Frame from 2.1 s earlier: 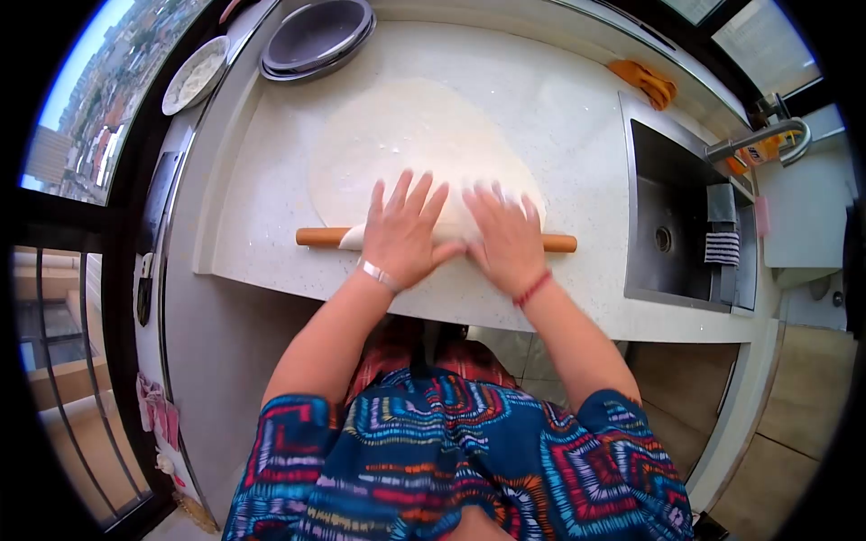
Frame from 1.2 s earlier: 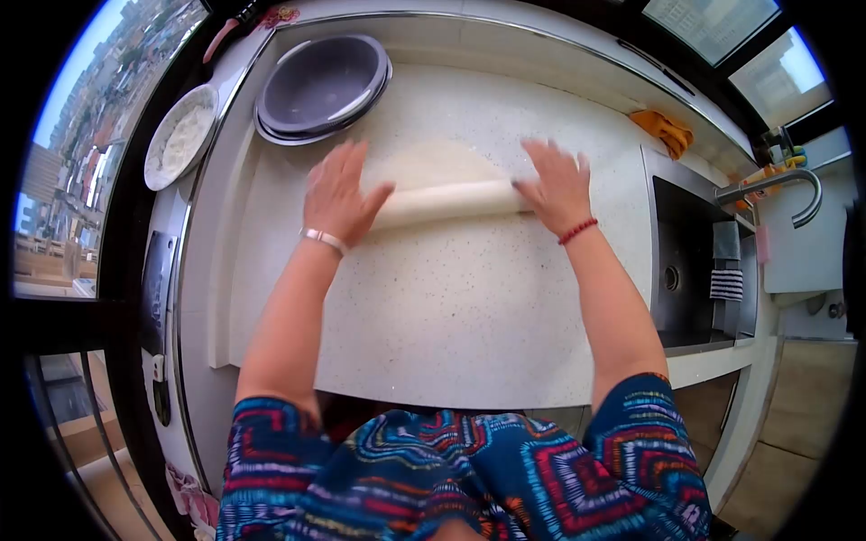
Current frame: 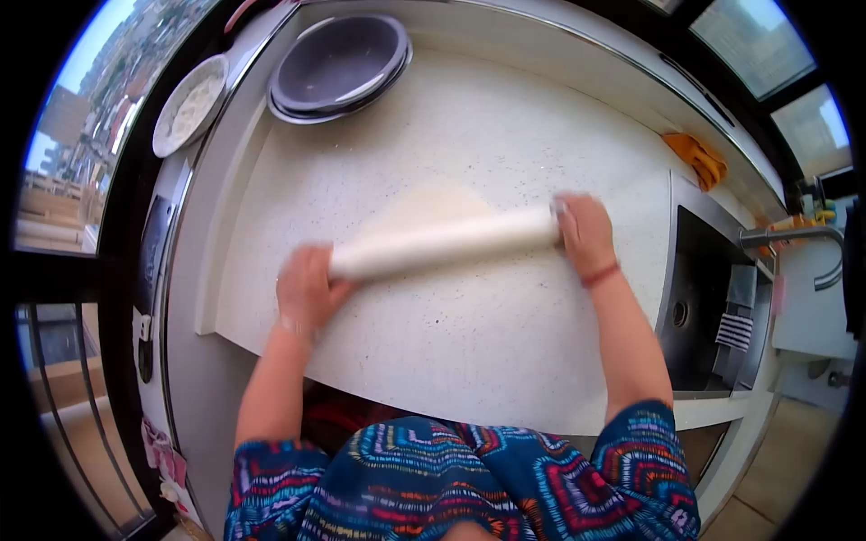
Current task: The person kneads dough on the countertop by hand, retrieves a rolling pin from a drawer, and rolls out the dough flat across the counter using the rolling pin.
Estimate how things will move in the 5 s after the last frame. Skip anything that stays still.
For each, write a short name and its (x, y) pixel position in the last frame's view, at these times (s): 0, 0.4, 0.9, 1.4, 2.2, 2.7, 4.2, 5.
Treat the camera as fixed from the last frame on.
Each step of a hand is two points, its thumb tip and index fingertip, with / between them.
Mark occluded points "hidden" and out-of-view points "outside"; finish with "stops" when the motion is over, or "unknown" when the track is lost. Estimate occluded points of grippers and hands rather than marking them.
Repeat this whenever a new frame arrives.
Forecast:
wooden rolling pin: (444, 242) (413, 246) (455, 275) (518, 366) (491, 338) (456, 310) (416, 381) (412, 383)
sheet of dough: (441, 233) (418, 244) (427, 242) (463, 289) (466, 303) (465, 298) (453, 303) (450, 304)
left hand: (352, 278)/(333, 249) (305, 259)/(281, 238) (387, 365)/(342, 329) (425, 429)/(408, 409) (334, 364)/(348, 357) (386, 328)/(383, 353) (404, 427)/(410, 351) (402, 420)/(413, 352)
right hand: (561, 213)/(555, 206) (513, 154)/(509, 132) (565, 184)/(551, 183) (614, 294)/(607, 290) (582, 395)/(593, 381) (533, 382)/(545, 364) (405, 398)/(412, 365) (401, 407)/(409, 371)

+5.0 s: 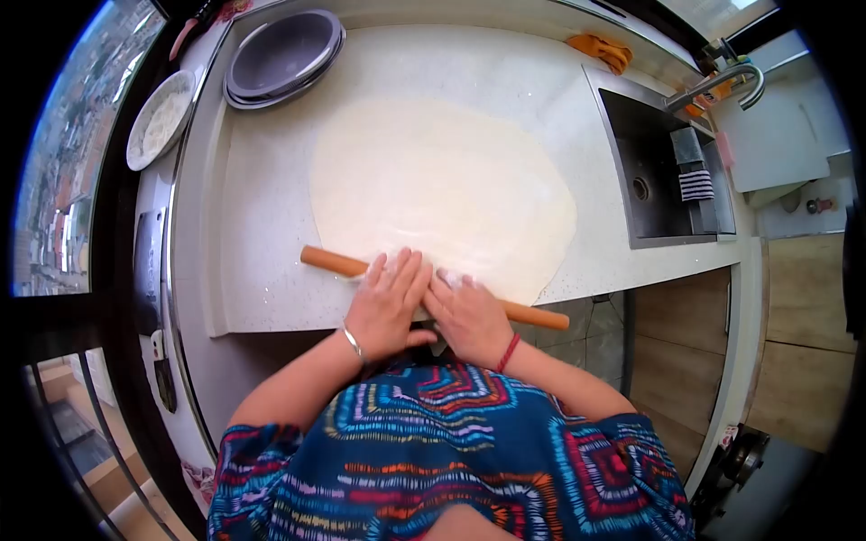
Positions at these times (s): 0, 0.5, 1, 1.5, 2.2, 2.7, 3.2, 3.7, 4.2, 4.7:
wooden rolling pin: (434, 287) (452, 209) (456, 204) (455, 179) (436, 116) (439, 144) (458, 242) (456, 307) (439, 186) (414, 171)
sheet of dough: (441, 200) (453, 169) (452, 168) (450, 163) (434, 104) (432, 118) (434, 170) (434, 185) (440, 180) (417, 178)
left hand: (439, 330)/(424, 256) (439, 193)/(424, 146) (424, 188)/(403, 139) (398, 195)/(390, 160) (390, 131)/(368, 107) (398, 151)/(370, 117) (386, 268)/(360, 224) (353, 304)/(339, 273) (326, 194)/(323, 210) (327, 197)/(337, 206)
right hand: (432, 316)/(427, 277) (495, 219)/(507, 185) (504, 211)/(521, 172) (501, 196)/(502, 171) (482, 120)/(488, 105) (484, 141)/(483, 128) (542, 243)/(549, 204) (547, 319)/(545, 300) (516, 252)/(520, 230) (472, 249)/(481, 223)

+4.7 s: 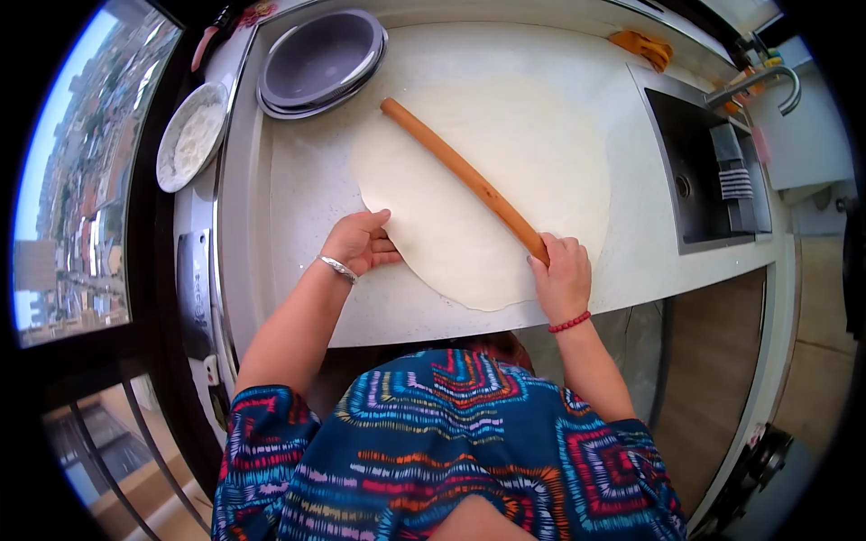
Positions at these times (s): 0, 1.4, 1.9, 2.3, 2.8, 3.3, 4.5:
wooden rolling pin: (474, 181) (439, 236) (431, 255) (472, 212) (445, 226) (497, 170) (414, 254)
sheet of dough: (482, 192) (489, 177) (493, 178) (508, 166) (497, 165) (516, 153) (478, 197)
left hand: (386, 211)/(395, 218) (408, 228)/(431, 216) (423, 287)/(439, 238) (469, 202)/(465, 148) (420, 210)/(409, 158) (516, 132)/(505, 96) (338, 242)/(338, 252)
right hand: (534, 261)/(543, 235) (459, 256)/(448, 229) (452, 284)/(447, 257) (477, 262)/(494, 217) (448, 280)/(451, 232) (516, 212)/(538, 176) (492, 296)/(466, 259)

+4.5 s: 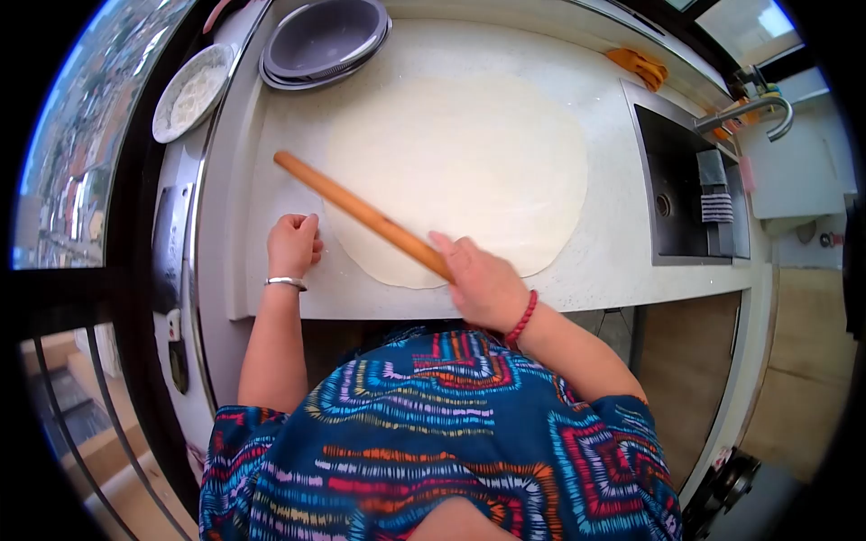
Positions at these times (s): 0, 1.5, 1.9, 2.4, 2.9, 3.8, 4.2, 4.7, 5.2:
wooden rolling pin: (386, 227) (486, 203) (487, 205) (474, 218) (486, 251) (471, 192) (496, 281) (527, 196) (563, 254)
sheet of dough: (455, 179) (478, 184) (479, 177) (466, 162) (470, 169) (459, 154) (462, 182) stops
left hand: (314, 212)/(313, 223) (419, 265)/(418, 263) (443, 219)/(452, 234) (456, 237)/(451, 205) (473, 272)/(475, 241) (460, 186)/(422, 153) (469, 337)/(444, 310) (508, 180)/(482, 145) (548, 290)/(535, 245)
right hand: (459, 278)/(437, 238) (556, 207)/(542, 191) (558, 208)/(555, 179) (497, 221)/(476, 206) (508, 257)/(487, 242) (486, 199)/(480, 163) (560, 277)/(548, 246) (583, 166)/(575, 154) (616, 233)/(615, 215)

